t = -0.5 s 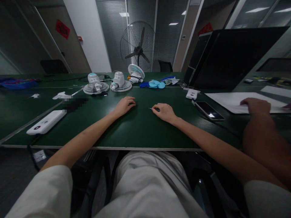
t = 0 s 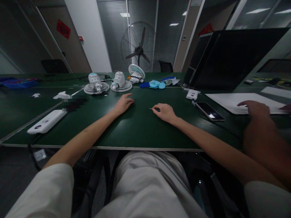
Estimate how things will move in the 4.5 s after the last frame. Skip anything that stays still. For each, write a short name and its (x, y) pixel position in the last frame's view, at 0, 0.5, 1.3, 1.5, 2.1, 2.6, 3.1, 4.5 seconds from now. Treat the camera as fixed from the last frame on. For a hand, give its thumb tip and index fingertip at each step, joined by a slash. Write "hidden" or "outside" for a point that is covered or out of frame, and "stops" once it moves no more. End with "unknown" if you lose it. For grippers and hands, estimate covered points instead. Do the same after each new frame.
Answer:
left hand: (132, 103)/(134, 103) (118, 100)/(120, 100) (103, 97)/(104, 93) (102, 96)/(104, 94) unknown

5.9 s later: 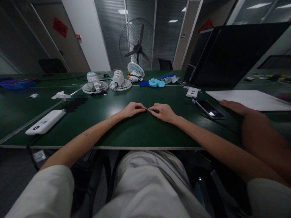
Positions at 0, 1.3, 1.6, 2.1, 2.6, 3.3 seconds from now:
left hand: (145, 111)/(147, 110) (145, 113)/(146, 111) (146, 113)/(146, 111) (145, 112)/(148, 106) (145, 112)/(147, 111) (135, 105)/(137, 104)
right hand: (151, 112)/(148, 110) (150, 112)/(147, 110) (149, 112)/(147, 111) (150, 107)/(150, 106) (152, 106)/(153, 105) (153, 106)/(154, 105)

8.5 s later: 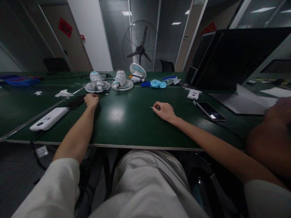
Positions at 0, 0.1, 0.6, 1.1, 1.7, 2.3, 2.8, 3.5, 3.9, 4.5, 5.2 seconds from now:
small thin metal-tipped tool: (153, 107) (153, 108) (153, 107) (150, 109) (150, 109) (149, 110) (148, 109) (153, 105) (156, 103) stops
left hand: (98, 100)/(97, 98) (94, 101)/(94, 99) (101, 99)/(99, 97) (142, 108)/(144, 107) (144, 111)/(147, 110) (145, 111)/(147, 109) (145, 112)/(147, 110) (146, 114)/(149, 111) (148, 113)/(152, 112) (152, 108)/(155, 107) (101, 99)/(101, 98)
right hand: (153, 108)/(154, 108) (153, 108)/(154, 108) (153, 109)/(154, 109) (152, 110)/(151, 109) (152, 111)/(150, 110) (151, 112)/(149, 111) (149, 111)/(148, 110) (154, 106)/(154, 105) (157, 104)/(157, 104) stops

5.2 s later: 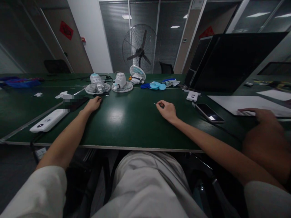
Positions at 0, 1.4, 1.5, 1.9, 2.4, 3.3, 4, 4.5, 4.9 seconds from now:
small thin metal-tipped tool: (156, 104) (155, 105) (156, 105) (155, 105) (155, 106) (155, 106) (154, 106) (152, 107) (150, 110)
tiny black part: hidden hidden hidden hidden hidden hidden hidden (130, 105) (145, 110)
left hand: (101, 101)/(101, 100) (89, 104)/(89, 104) (89, 102)/(88, 102) unknown
right hand: (157, 105)/(157, 106) (156, 106)/(156, 106) (156, 106)/(156, 106) (156, 106)/(156, 106) (156, 106)/(156, 107) (155, 107)/(155, 107) (155, 107)/(155, 108) (153, 109)/(153, 108) (152, 111)/(151, 111)

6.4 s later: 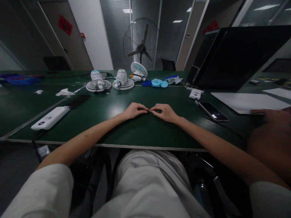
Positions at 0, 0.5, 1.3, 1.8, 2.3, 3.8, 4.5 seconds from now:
small thin metal-tipped tool: (151, 110) (151, 110) (150, 110) (151, 110) (151, 111) (156, 102) (158, 101)
left hand: (147, 113)/(149, 111) (147, 113)/(148, 112) (146, 110)/(146, 111) (146, 111)/(147, 111) (147, 113)/(148, 111) (150, 114)/(155, 111) (160, 109)/(161, 103)
right hand: (153, 112)/(150, 112) (152, 112)/(150, 112) (152, 112)/(151, 112) (152, 112)/(152, 112) (152, 112)/(151, 113) (157, 103)/(156, 104) (159, 101)/(157, 102)

